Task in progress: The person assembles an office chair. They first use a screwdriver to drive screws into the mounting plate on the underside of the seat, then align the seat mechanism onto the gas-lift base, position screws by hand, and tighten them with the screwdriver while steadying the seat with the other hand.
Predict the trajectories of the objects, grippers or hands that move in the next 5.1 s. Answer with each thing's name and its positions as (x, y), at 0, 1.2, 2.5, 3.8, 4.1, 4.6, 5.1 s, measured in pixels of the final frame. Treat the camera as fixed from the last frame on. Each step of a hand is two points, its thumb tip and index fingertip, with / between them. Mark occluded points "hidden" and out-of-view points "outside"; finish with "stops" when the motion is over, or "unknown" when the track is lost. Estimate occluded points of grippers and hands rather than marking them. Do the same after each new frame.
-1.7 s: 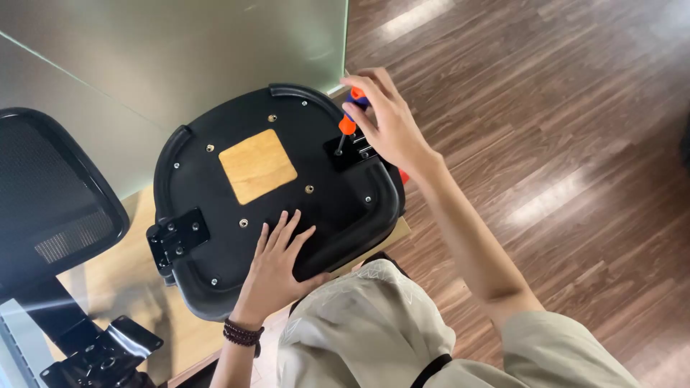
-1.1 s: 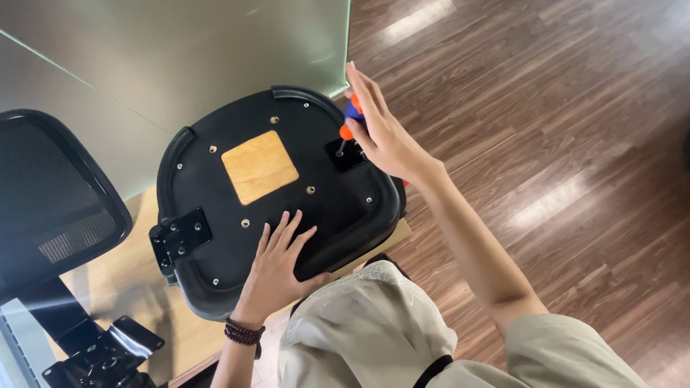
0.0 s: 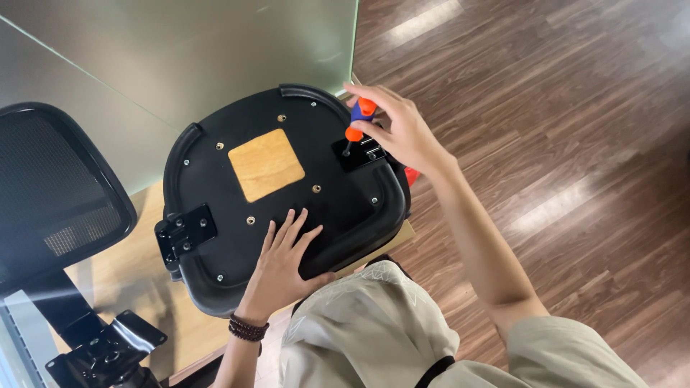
right hand: (352, 125)/(344, 84) (349, 117)/(350, 87) (347, 114)/(347, 74) (366, 120)/(343, 81) (353, 117)/(360, 87) (363, 127)/(341, 94) (360, 130)/(345, 82)

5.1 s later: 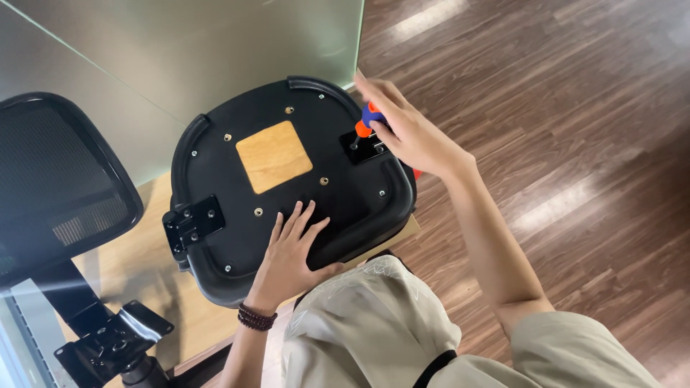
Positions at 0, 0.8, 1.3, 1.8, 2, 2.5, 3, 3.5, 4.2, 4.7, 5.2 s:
orange and blue screwdriver: (367, 123) (373, 116) (371, 114) (362, 120) (365, 112) (361, 117) (362, 114) (361, 116) (361, 117) (361, 115) (356, 99)
black chair seat with armrests: (292, 188) (292, 187) (293, 187) (294, 186) (294, 186) (294, 185) (294, 186) (292, 186) (293, 185) (290, 181) (282, 178)
left hand: (345, 268)/(326, 217) (343, 266)/(326, 217) (343, 265)/(326, 216) (343, 264)/(327, 215) (343, 264)/(327, 215) (345, 264)/(328, 215) (344, 264)/(328, 216) (345, 265)/(328, 215) (345, 263)/(327, 215) (348, 260)/(329, 214) (354, 250)/(333, 203)
right hand: (367, 126)/(354, 77) (370, 88)/(375, 83) (363, 102)/(368, 81) (356, 115)/(346, 86) (356, 92)/(366, 73) (362, 115)/(350, 84) (356, 111)/(359, 79) (358, 113)/(357, 81) (355, 114)/(361, 87) (357, 110)/(363, 81) (355, 81)/(360, 55)

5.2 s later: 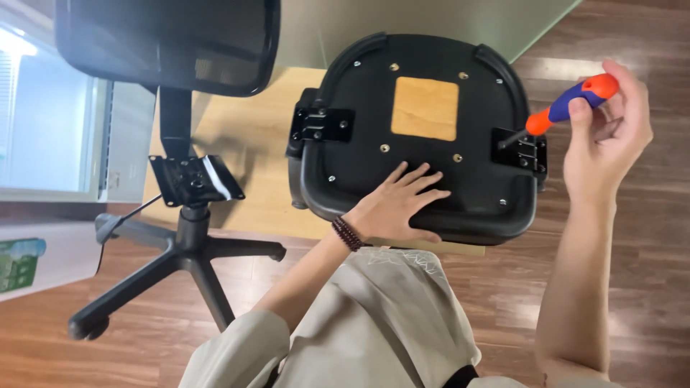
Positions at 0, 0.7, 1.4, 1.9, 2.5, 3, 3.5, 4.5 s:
orange and blue screwdriver: (558, 111) (560, 185) (530, 101) (558, 116) (561, 116) (566, 117) (560, 120) (561, 81)
black chair seat with armrests: (417, 140) (421, 134) (420, 133) (423, 135) (434, 133) (441, 132) (436, 137) (437, 141)
wheeled chair base with mesh backrest: (195, 181) (195, 181) (195, 181) (195, 181) (195, 181) (195, 181) (202, 182) (230, 198)
left hand: (439, 242)/(445, 190) (417, 207)/(415, 191) (415, 239)/(422, 199) (409, 241)/(417, 197) (300, 204)/(283, 170) (213, 204)/(169, 181) (208, 188)/(172, 185) (225, 200)/(218, 191)
right hand: (573, 94)/(601, 71) (541, 154)/(545, 132) (505, 101)/(525, 85) (514, 98)/(533, 107) (520, 94)/(532, 96) (527, 92)/(536, 93) (528, 97)/(540, 102) (535, 84)/(546, 86)

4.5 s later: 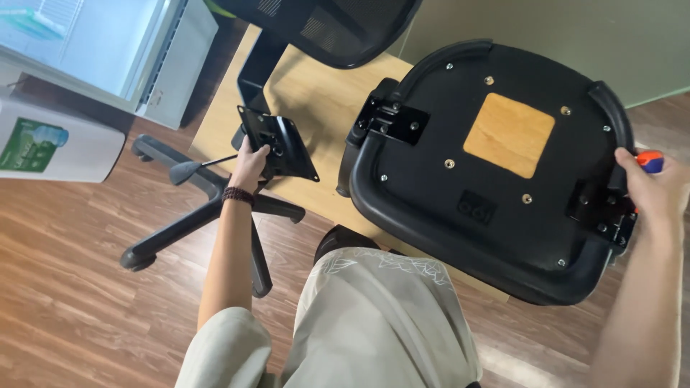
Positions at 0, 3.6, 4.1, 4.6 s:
orange and blue screwdriver: (648, 165) hidden (449, 168) (449, 157)
black chair seat with armrests: (493, 172) (407, 103) (377, 93) (382, 72)
wheeled chair base with mesh backrest: (276, 147) (325, 131) stops
left hand: (268, 146)/(263, 134) (417, 205)/(385, 171) (416, 196)/(384, 171) (405, 181)/(378, 148)

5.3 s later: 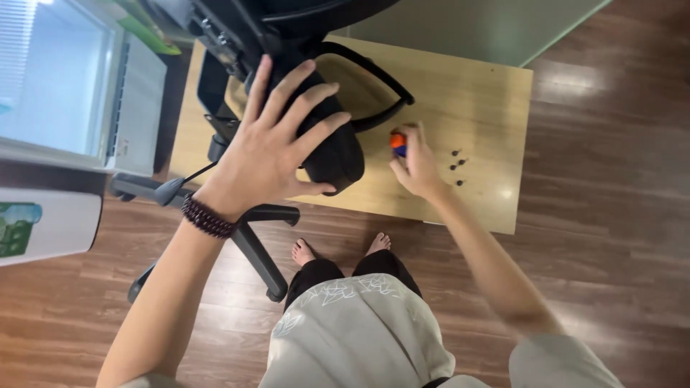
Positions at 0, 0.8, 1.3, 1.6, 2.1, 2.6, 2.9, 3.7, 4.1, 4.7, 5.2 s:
orange and blue screwdriver: (399, 144) (452, 145) (469, 138) stops
black chair seat with armrests: (291, 92) (275, 93) (296, 97) (305, 108) (306, 108) (256, 139) (262, 134) (281, 103) (284, 99) (270, 99) (264, 97)
wheeled chair base with mesh backrest: (229, 145) (229, 145) (229, 145) (246, 150) (256, 152) (242, 186) (251, 192) (251, 192) (255, 189) (247, 189) (275, 187)
left hand: (330, 187)/(344, 115) (288, 177)/(335, 114) (299, 177)/(351, 113) (313, 186)/(362, 118) (340, 126)/(359, 101) (260, 167)/(277, 146) (243, 178)/(252, 158) (228, 143)/(242, 123) (228, 146)/(244, 125) (213, 144)/(224, 123) (190, 137)/(207, 111)
right hand: (392, 152)/(396, 136) (438, 157)/(424, 142) (302, 233)/(297, 214) (275, 182)/(287, 152) (288, 177)/(288, 148) (318, 177)/(324, 156) (402, 163)/(366, 168) (307, 197)/(311, 183) (265, 169)/(271, 155) (275, 156)/(277, 154) (287, 145)/(286, 150)

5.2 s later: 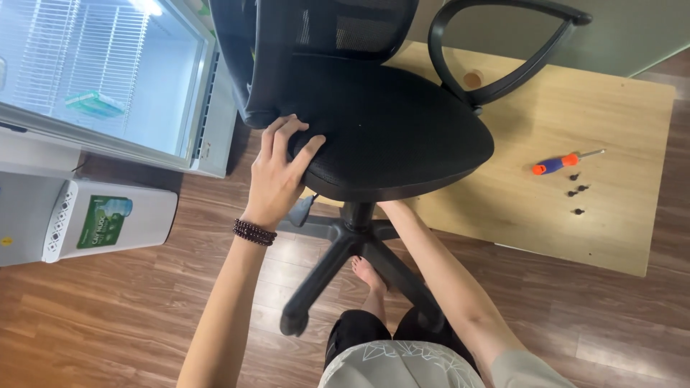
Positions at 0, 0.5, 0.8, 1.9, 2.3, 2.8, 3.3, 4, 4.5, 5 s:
black chair seat with armrests: (379, 124) (381, 141) (381, 153) (390, 152) (381, 141) (378, 122) (353, 136) (348, 133) (345, 134) hidden
wheeled chair base with mesh backrest: (358, 209) (367, 201) (373, 202) (377, 191) (371, 194) (370, 191) (368, 189) (360, 182) (365, 194) (364, 200)
left hand: (297, 160)/(322, 137) (298, 163)/(311, 134) (301, 166)/(304, 134) (366, 194)/(386, 121) (355, 167)/(375, 116) (341, 147)/(351, 84) (312, 152)/(322, 93) (314, 152)/(318, 96) (315, 144)/(311, 91) unknown
right hand: (364, 161)/(358, 165) (367, 169)/(373, 163) (363, 181)/(365, 170) (354, 170)/(361, 172) (352, 182)/(358, 180) (350, 189)/(357, 184) (350, 186)/(356, 180) (344, 181)/(348, 163) (350, 204)/(351, 183) (349, 204)/(355, 180)

